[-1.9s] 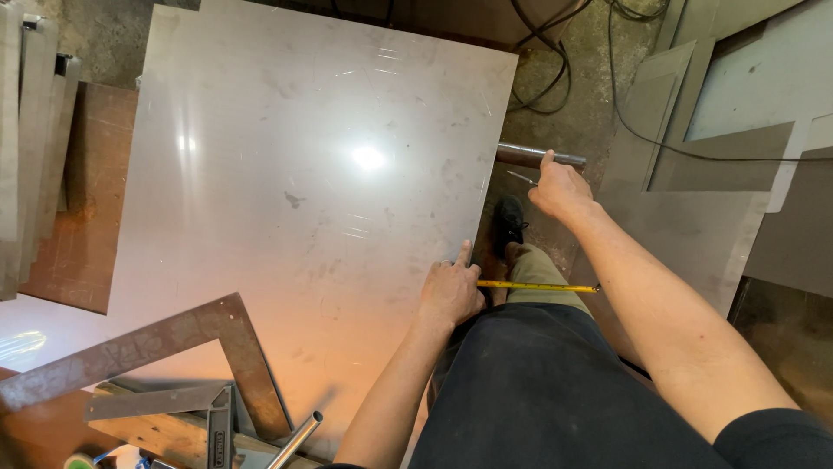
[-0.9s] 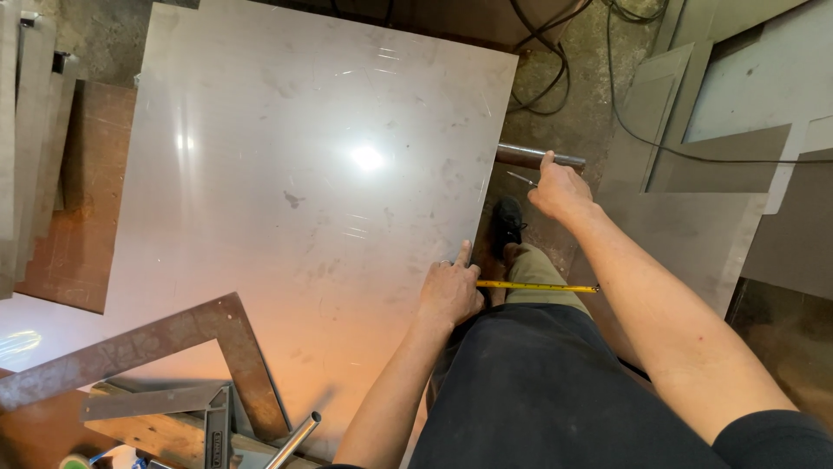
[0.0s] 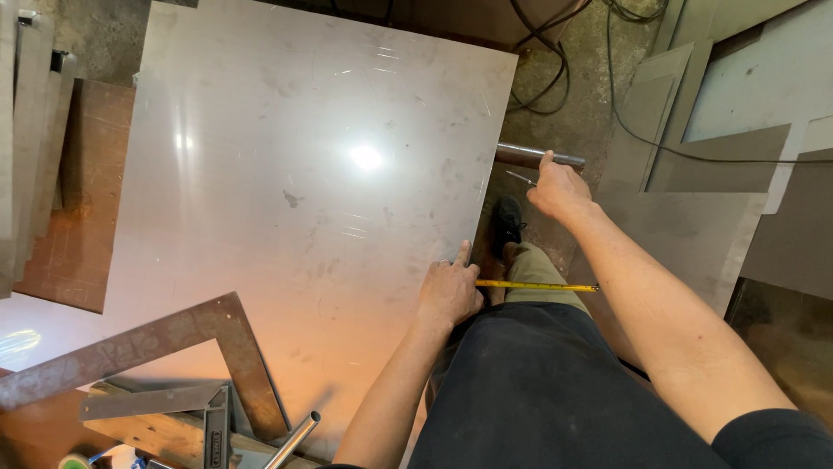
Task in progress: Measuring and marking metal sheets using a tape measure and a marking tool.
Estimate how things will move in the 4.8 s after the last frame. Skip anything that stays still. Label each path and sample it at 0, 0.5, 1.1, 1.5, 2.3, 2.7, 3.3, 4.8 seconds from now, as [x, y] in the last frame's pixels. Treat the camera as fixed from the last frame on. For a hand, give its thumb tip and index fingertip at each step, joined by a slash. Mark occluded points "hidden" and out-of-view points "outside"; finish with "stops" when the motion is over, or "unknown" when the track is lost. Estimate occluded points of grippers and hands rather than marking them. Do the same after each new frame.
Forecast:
tape measure with yellow blade: [492, 283] [492, 284] [468, 286] [478, 282] [455, 225] [440, 233] [445, 234] [453, 232]
pointed metal scriber: [523, 179] [524, 178] [550, 164] [568, 152] [493, 210] [470, 221] [478, 225] [495, 225]
left hand: [468, 294]/[465, 283] [470, 295]/[466, 281] [464, 299]/[453, 289] [472, 298]/[458, 292] [446, 226]/[426, 223] [439, 236]/[414, 231] [449, 240]/[414, 231] [456, 237]/[426, 229]
right hand: [536, 194]/[552, 151] [537, 193]/[553, 150] [547, 174]/[551, 171] [563, 174]/[555, 172] [499, 230]/[499, 224] [469, 236]/[469, 232] [470, 238]/[469, 237] [479, 236]/[480, 232]

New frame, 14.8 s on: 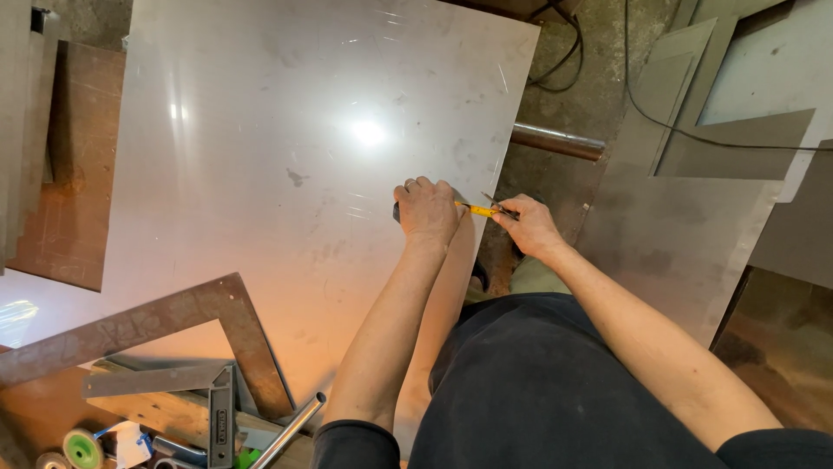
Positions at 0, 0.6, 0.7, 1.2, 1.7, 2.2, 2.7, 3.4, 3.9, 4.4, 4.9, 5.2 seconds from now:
pointed metal scriber: [497, 203] [497, 205] [497, 204] [497, 204] [497, 205] [495, 203] [507, 201] [490, 228] [498, 189] [483, 171] [495, 176] [496, 177]
right hand: [495, 217]/[495, 210] [494, 218]/[495, 210] [494, 218]/[495, 211] [495, 218]/[495, 211] [494, 217]/[496, 211] [489, 217]/[496, 212] [505, 208]/[508, 208] [488, 234]/[485, 222] [497, 197]/[499, 182] [486, 181]/[483, 168] [496, 183]/[491, 171] [497, 183]/[492, 170]

